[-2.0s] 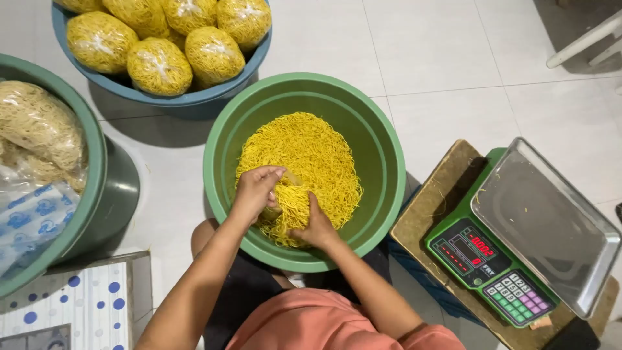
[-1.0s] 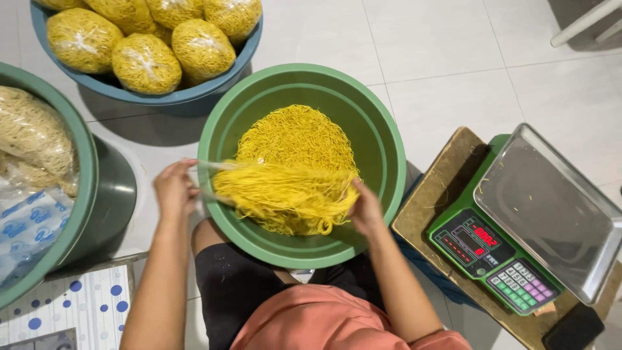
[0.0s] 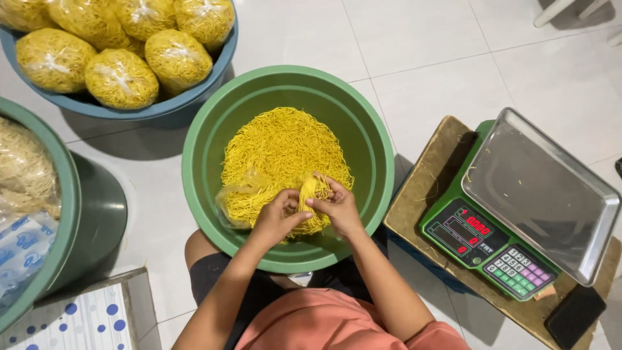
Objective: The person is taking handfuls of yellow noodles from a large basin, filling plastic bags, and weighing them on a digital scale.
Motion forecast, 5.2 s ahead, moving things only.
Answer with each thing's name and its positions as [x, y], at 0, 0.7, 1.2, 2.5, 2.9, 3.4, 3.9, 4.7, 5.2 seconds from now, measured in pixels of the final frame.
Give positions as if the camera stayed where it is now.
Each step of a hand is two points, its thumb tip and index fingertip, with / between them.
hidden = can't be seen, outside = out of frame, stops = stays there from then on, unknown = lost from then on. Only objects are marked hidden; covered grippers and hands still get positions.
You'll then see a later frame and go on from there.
bunch of long yellow noodles: [309, 199] [312, 207] [318, 189] [326, 182] [314, 196] [312, 206] [320, 203] [303, 202] [304, 204]
left hand: [310, 218]/[300, 199] [301, 205]/[299, 208] [259, 178]/[262, 171] [200, 174]/[200, 166] [287, 187]/[284, 184] [307, 194]/[307, 195] [322, 209]/[317, 204] [233, 202]/[229, 211] [298, 212]/[305, 206]
right hand: [308, 204]/[318, 174] [330, 208]/[329, 189] [381, 184]/[380, 173] [444, 182]/[466, 173] [344, 210]/[349, 187] [320, 216]/[324, 216] [321, 201]/[324, 200] [366, 185]/[365, 181] [322, 193]/[319, 168]

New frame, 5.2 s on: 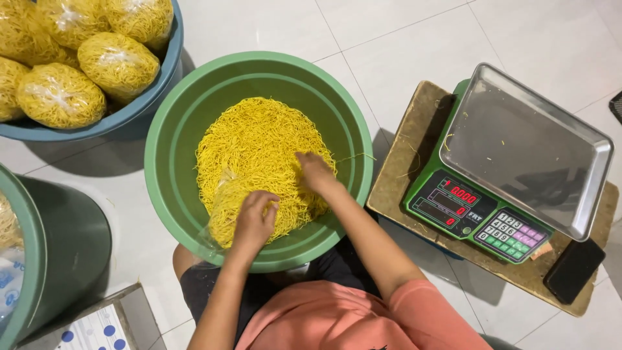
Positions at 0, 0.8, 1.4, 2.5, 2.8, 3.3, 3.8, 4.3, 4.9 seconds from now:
bunch of long yellow noodles: [282, 196] [280, 184] [278, 199] [290, 181] [291, 176] [298, 192] [284, 172] [288, 174] [275, 196]
left hand: [273, 207]/[279, 199] [266, 197]/[253, 179] [256, 197]/[243, 201] [273, 163]/[280, 161] [279, 162]/[280, 155] [276, 185]/[273, 185] [226, 175]/[212, 165] [230, 171]/[218, 160] [248, 238]/[231, 211]
right hand: [301, 181]/[295, 155] [319, 189]/[305, 164] [315, 199]/[316, 184] [307, 210]/[307, 190] [296, 187]/[301, 184] [322, 166]/[323, 170] [354, 163]/[356, 152] [364, 163]/[362, 148] [297, 208]/[283, 170]

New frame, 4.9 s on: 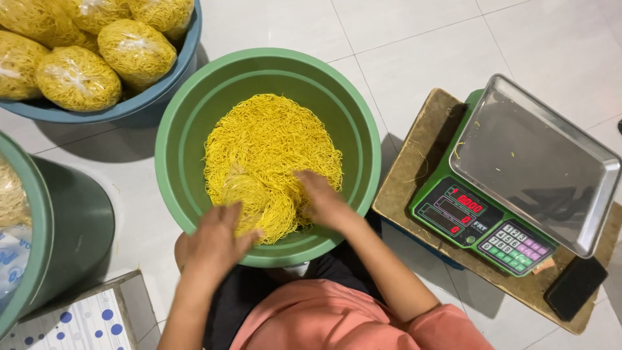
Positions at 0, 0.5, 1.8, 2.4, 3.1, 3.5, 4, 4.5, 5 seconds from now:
clear plastic bag of yellow noodles: [243, 202] [239, 207] [255, 189] [264, 202] [265, 217] [255, 215] [257, 222] [267, 222] [294, 225]
left hand: [255, 232]/[239, 205] [251, 238]/[242, 219] [283, 169]/[285, 167] [294, 191]/[292, 190] [241, 174]/[244, 175] [240, 182]/[247, 181] [245, 185]/[249, 174] [258, 214]/[271, 176] [275, 200]/[276, 187]
right hand: [305, 206]/[293, 168] [295, 217]/[277, 179] [288, 210]/[294, 187] [273, 198]/[274, 193] [281, 220]/[279, 179] [259, 229]/[244, 202] [259, 212]/[250, 201] [263, 206]/[264, 199] [304, 208]/[306, 187]

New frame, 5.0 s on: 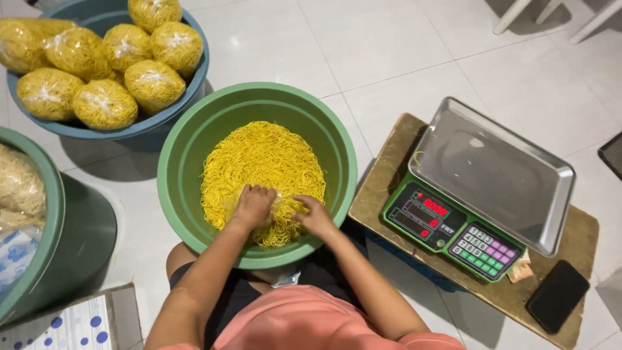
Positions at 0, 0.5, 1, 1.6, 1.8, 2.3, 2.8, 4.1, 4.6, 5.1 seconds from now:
clear plastic bag of yellow noodles: [270, 216] [269, 216] [230, 229] [204, 231] [211, 230] [208, 241] [205, 242] [196, 235] [182, 246] [111, 204]
left hand: [267, 213]/[268, 201] [269, 217]/[269, 202] [241, 235]/[239, 220] [221, 254]/[188, 224] [223, 253]/[194, 224] [213, 260]/[206, 241] [206, 267]/[204, 248] [182, 254]/[170, 219] [169, 279]/[156, 237] [116, 238]/[102, 191]
right hand: [291, 216]/[293, 197] [303, 224]/[294, 185] [312, 180]/[303, 170] [303, 207]/[281, 177] [261, 238]/[236, 194] [286, 199]/[267, 170] [299, 191]/[277, 165] [248, 206]/[244, 203] [273, 168]/[270, 177] [307, 176]/[308, 181]

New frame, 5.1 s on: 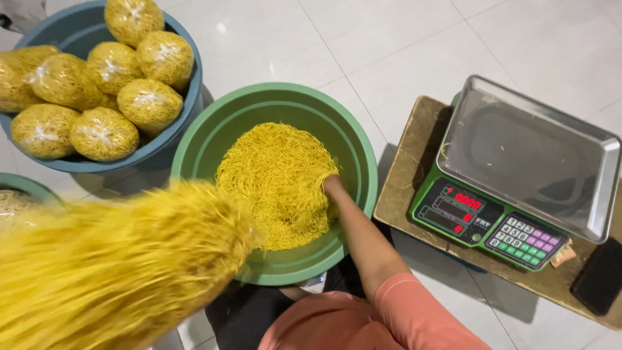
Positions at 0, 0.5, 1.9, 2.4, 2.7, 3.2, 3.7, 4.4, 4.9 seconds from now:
clear plastic bag of yellow noodles: [126, 267] [211, 203] [272, 238] [274, 236] [256, 232] [269, 241] [278, 232] stops
left hand: [138, 304]/[114, 256] [213, 212]/[157, 177] [251, 230]/[247, 233] [247, 210]/[252, 208] [315, 242]/[311, 240] [236, 226]/[241, 224] [240, 223]/[248, 221] [270, 238]/[276, 235] [242, 218]/[249, 217]
right hand: [320, 180]/[321, 184] [307, 159]/[320, 139] [297, 264]/[288, 230] [285, 251]/[281, 232] [282, 236]/[270, 225] [282, 243]/[275, 230] [304, 240]/[287, 216] [271, 256]/[271, 251] [304, 254]/[307, 255]

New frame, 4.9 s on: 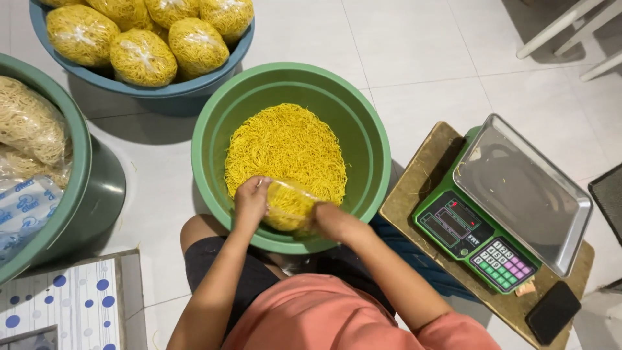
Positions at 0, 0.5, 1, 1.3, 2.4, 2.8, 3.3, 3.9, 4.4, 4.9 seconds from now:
clear plastic bag of yellow noodles: [288, 206] [290, 208] [294, 211] [309, 222] [564, 189] [556, 187] stops
small handful of yellow noodles: hidden hidden hidden hidden hidden hidden hidden [302, 221] [338, 189] [354, 165]
left hand: [265, 179]/[270, 181] [275, 188]/[272, 177] [271, 195]/[277, 190] [292, 202]/[301, 193] [525, 151]/[528, 149] [319, 183]/[319, 180] [306, 208]/[310, 188] [299, 220]/[306, 212] [314, 182]/[338, 167] [331, 134]/[355, 116]
right hand: [313, 229]/[315, 231] [316, 214]/[316, 188] [358, 196]/[356, 195] [357, 207]/[353, 202] [351, 212]/[355, 203] [356, 211]/[352, 207] stops

